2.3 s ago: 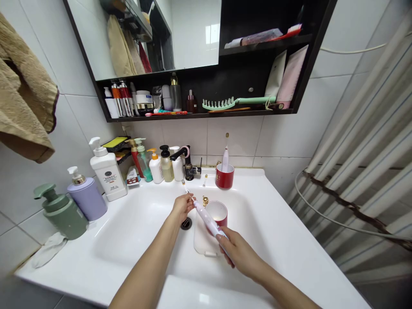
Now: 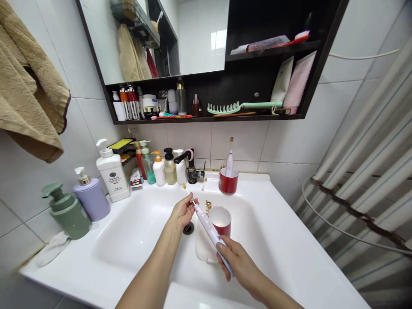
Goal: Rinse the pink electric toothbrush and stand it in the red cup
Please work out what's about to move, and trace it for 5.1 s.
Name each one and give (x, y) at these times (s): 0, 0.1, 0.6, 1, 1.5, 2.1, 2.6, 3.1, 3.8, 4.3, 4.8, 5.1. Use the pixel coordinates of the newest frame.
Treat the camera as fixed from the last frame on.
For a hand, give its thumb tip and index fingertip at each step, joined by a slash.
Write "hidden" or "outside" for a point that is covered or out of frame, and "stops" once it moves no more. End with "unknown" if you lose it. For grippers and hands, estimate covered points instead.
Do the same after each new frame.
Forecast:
pink electric toothbrush with cartoon print: (212, 233) (212, 234) (212, 233) (212, 231) (214, 235) (218, 209) (219, 205) (246, 199) (261, 170) (265, 172) stops
pink and blue electric toothbrush: (230, 166) (230, 166) (230, 166) (230, 166) (230, 166) (230, 166) (230, 166) (230, 166) (230, 166) (227, 189) (225, 209) (234, 226)
red cup with gold ornament: (221, 222) (221, 222) (221, 222) (221, 222) (221, 222) (221, 222) (222, 233) (249, 226) (260, 188) stops
red cup with gold ornament: (229, 180) (229, 180) (229, 180) (229, 180) (229, 180) (229, 180) (229, 180) (229, 180) (230, 177) (228, 209) (226, 233) (223, 223)
white brush head with yellow bristles: (187, 191) (188, 191) (190, 191) (192, 191) (195, 191) (206, 167) (220, 172) (251, 167) (265, 147) (272, 148) stops
white brush head with yellow bristles: (231, 144) (231, 144) (231, 144) (231, 144) (231, 144) (231, 144) (231, 144) (231, 144) (231, 144) (232, 163) (230, 174) (218, 176)
left hand: (193, 195)/(191, 196) (193, 195)/(191, 196) (198, 197)/(197, 201) (200, 197)/(202, 202) (203, 197)/(205, 202) (210, 191)/(212, 192) (216, 232)/(221, 228) (244, 224)/(248, 224) (245, 183)/(247, 176) (226, 213)/(231, 211) (222, 238)/(225, 233) (209, 203)/(213, 203)
right hand: (217, 242)/(218, 253) (217, 242)/(218, 253) (217, 241)/(217, 250) (218, 242)/(217, 250) (219, 239)/(218, 252) (217, 215)/(216, 215) (217, 201)/(217, 209) (244, 196)/(241, 200) (261, 169)/(259, 170) (234, 188)/(234, 184) (225, 201)/(224, 199) (230, 211)/(225, 207)

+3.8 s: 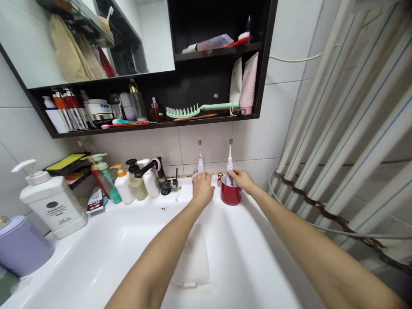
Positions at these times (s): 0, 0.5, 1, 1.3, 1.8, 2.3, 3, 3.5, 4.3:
pink and blue electric toothbrush: (201, 167) (198, 197) (197, 221) (202, 243) (188, 257) (187, 262) (188, 261) (190, 250) (187, 269)
red cup with gold ornament: (202, 183) (199, 222) (197, 254) (193, 241) stops
white brush head with grey bristles: (178, 193) (178, 193) (178, 193) (178, 193) (178, 193) (178, 193) (178, 193) (175, 197) (167, 205)
white brush head with yellow bristles: (200, 148) (198, 170) (196, 183) (179, 190) (158, 212) (155, 214) (178, 194) (180, 194) (183, 194)
left hand: (215, 188)/(216, 181) (195, 228)/(200, 224) (191, 260)/(195, 252) (172, 223)/(178, 220) (166, 221)/(169, 223) (165, 222)/(166, 224) (180, 201)/(181, 205) unknown
right hand: (229, 171)/(228, 171) (201, 197)/(203, 192) (191, 215)/(192, 212) (191, 231)/(188, 226) (176, 264)/(177, 267) (175, 265)/(176, 273) (181, 262)/(180, 267) (186, 254)/(182, 252) (180, 265)/(178, 271)

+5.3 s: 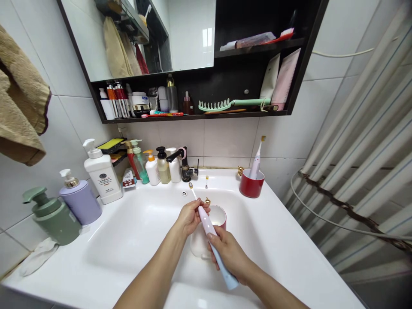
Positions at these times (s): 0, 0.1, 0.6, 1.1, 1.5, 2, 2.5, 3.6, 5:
pink electric toothbrush with cartoon print: (256, 167) (256, 167) (256, 167) (256, 167) (256, 167) (256, 167) (256, 167) (256, 167) (219, 204)
pink and blue electric toothbrush: (214, 240) (214, 239) (214, 237) (217, 220) (214, 204) (225, 171) (228, 160) (226, 162) (226, 162)
red cup with gold ornament: (252, 184) (252, 184) (252, 184) (252, 184) (252, 184) (252, 184) (252, 184) (252, 184) (215, 217)
red cup with gold ornament: (218, 218) (218, 218) (218, 218) (218, 218) (217, 232) (226, 193) (228, 182) (225, 178) (225, 178)
white brush head with grey bristles: (193, 191) (194, 191) (194, 189) (210, 169) (213, 172) (226, 149) (229, 142) stops
white brush head with yellow bristles: (262, 143) (262, 143) (262, 143) (262, 143) (262, 143) (262, 143) (262, 143) (262, 143) (205, 169)
left hand: (201, 199)/(203, 203) (202, 199)/(204, 203) (202, 198)/(206, 203) (201, 194)/(206, 198) (211, 231)/(215, 226) (223, 194)/(224, 193) (226, 179)/(230, 174) (216, 163)/(229, 185) (218, 193)/(216, 190)
right hand: (209, 231)/(206, 236) (209, 231)/(207, 235) (209, 228)/(207, 232) (215, 206)/(212, 211) (210, 200)/(210, 206) (221, 173)/(221, 177) (226, 160)/(227, 159) (252, 162)/(248, 176) (217, 232)/(219, 225)

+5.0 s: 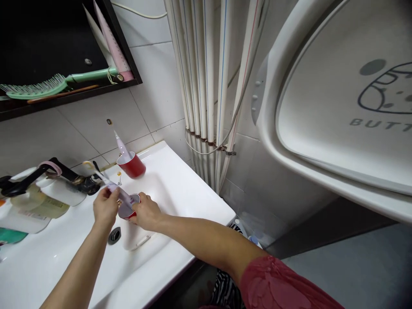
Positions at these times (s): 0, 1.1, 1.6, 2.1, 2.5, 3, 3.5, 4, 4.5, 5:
pink electric toothbrush with cartoon print: (122, 196) (109, 232) (107, 237) (107, 237) (107, 238) (108, 240) (104, 222) (104, 215) (105, 237) (105, 242)
red cup with gold ornament: (129, 208) (143, 205) stops
white brush head with yellow bristles: (95, 171) (83, 205) (80, 208) (80, 210) (81, 212) (81, 212) (110, 182) (115, 180) stops
white brush head with yellow bristles: (119, 178) (119, 178) (119, 178) (119, 178) (119, 178) (119, 178) (119, 178) (118, 174) (77, 202) (75, 210)
left hand: (111, 188)/(108, 187) (83, 213)/(84, 213) (82, 216)/(81, 218) (83, 216)/(80, 219) (83, 217)/(81, 220) (79, 219)/(78, 222) (109, 187)/(108, 188) (117, 182)/(119, 179) (80, 209)/(81, 211) (76, 211)/(78, 215)
right hand: (126, 222)/(131, 213) (103, 240)/(111, 242) (101, 243)/(110, 246) (102, 243)/(112, 247) (102, 241)/(110, 248) (104, 244)/(113, 251) (106, 231)/(112, 232) (106, 223)/(113, 229) (105, 240)/(112, 247) (103, 243)/(110, 249)

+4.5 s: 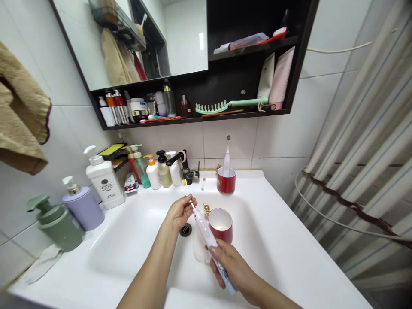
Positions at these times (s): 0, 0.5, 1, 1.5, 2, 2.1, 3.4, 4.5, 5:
pink electric toothbrush with cartoon print: (210, 242) (207, 246) (208, 246) (209, 245) (210, 243) (211, 242) (219, 207) (261, 169) (250, 168)
red cup with gold ornament: (221, 226) (221, 226) (221, 226) (221, 226) (221, 226) (221, 226) (223, 235) (255, 187) (254, 185)
white brush head with yellow bristles: (187, 188) (182, 194) (186, 193) (190, 194) (191, 192) (192, 191) (219, 169) (266, 143) (247, 144)
left hand: (191, 198)/(192, 199) (190, 197)/(189, 201) (194, 199)/(192, 203) (198, 199)/(197, 207) (198, 198)/(200, 205) (199, 198)/(201, 205) (214, 230)/(219, 223) unknown
right hand: (210, 245)/(209, 254) (207, 246)/(206, 255) (207, 245)/(207, 256) (208, 245)/(207, 255) (210, 240)/(207, 249) (210, 239)/(208, 250) (217, 200)/(216, 200) (257, 168)/(254, 168) (261, 163)/(258, 162)

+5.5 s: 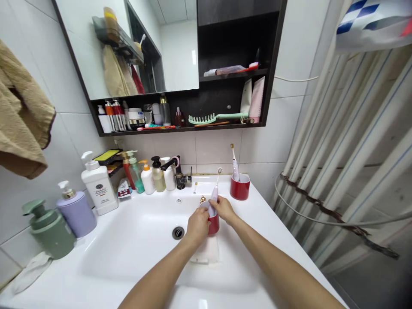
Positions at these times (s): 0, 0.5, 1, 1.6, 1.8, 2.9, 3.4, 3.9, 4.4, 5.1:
pink and blue electric toothbrush: (214, 201) (220, 213) (208, 236) (205, 237) (205, 238) (209, 232) (206, 231) (211, 231) (205, 240) (207, 241)
white brush head with grey bristles: (218, 177) (214, 169) (184, 196) (182, 197) (182, 197) (203, 184) (203, 185) stops
white brush head with yellow bristles: (195, 187) (195, 187) (195, 187) (195, 187) (195, 187) (195, 187) (195, 186) (195, 186) (183, 194) (186, 195)
left hand: (208, 222)/(212, 220) (201, 222)/(205, 215) (192, 204)/(193, 205) (188, 204)/(189, 204) (188, 204)/(189, 204) (204, 192)/(203, 191) (205, 187)/(204, 186) (195, 191)/(193, 190) (189, 198)/(187, 201) (193, 201)/(194, 205)
right hand: (210, 199)/(212, 202) (213, 201)/(212, 204) (200, 231)/(199, 236) (197, 230)/(197, 236) (198, 230)/(198, 238) (207, 224)/(205, 232) (206, 226)/(204, 232) (208, 223)/(206, 229) (200, 230)/(201, 240) (201, 229)/(202, 239)

